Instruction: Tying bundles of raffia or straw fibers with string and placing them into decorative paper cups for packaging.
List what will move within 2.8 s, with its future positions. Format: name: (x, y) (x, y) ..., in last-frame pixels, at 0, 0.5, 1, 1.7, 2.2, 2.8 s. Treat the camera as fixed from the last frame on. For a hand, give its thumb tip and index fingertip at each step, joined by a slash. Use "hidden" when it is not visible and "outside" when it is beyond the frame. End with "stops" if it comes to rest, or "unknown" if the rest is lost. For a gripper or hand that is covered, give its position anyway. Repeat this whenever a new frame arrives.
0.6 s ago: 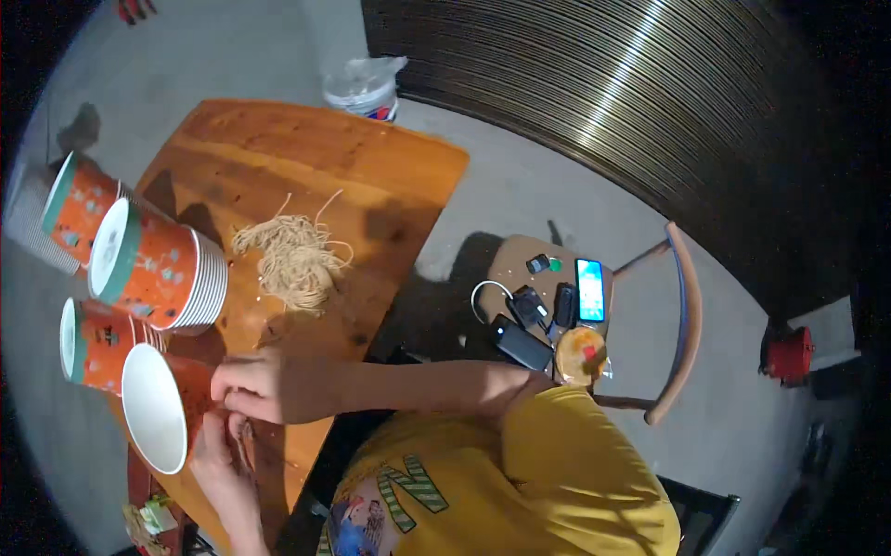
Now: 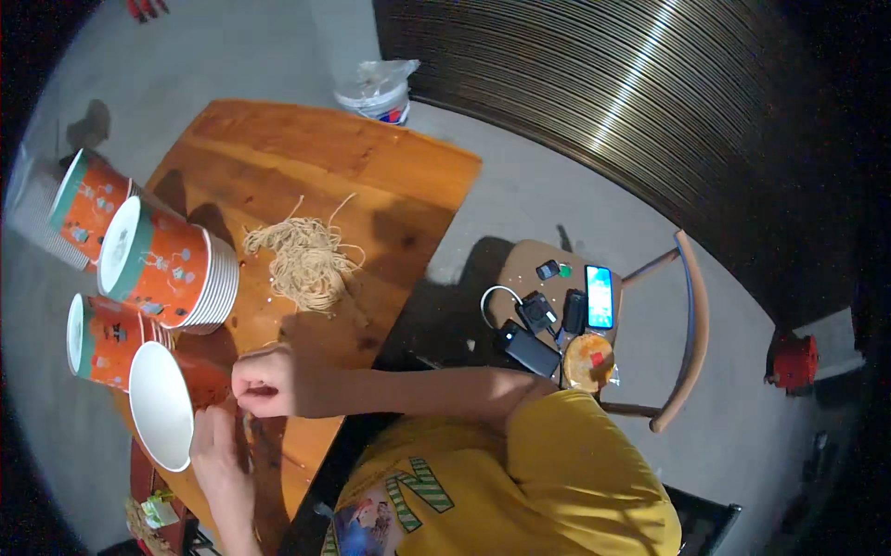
orange paper bucket with white interior: (173, 404) (162, 412) (155, 419) (160, 418) (167, 411) (162, 421)
single piece of tan twine: hidden (257, 367) (233, 379) (233, 400) (225, 369) (212, 386)
left hand: (235, 430)/(228, 412) (212, 415)/(183, 394) (213, 432)/(183, 408) (221, 422)/(207, 416) (203, 413)/(191, 387) (196, 433)/(185, 400)
right hand: (246, 406)/(251, 398) (250, 358)/(250, 357) (232, 378)/(232, 378) (227, 398)/(230, 400) (218, 376)/(216, 373) (206, 400)/(205, 394)

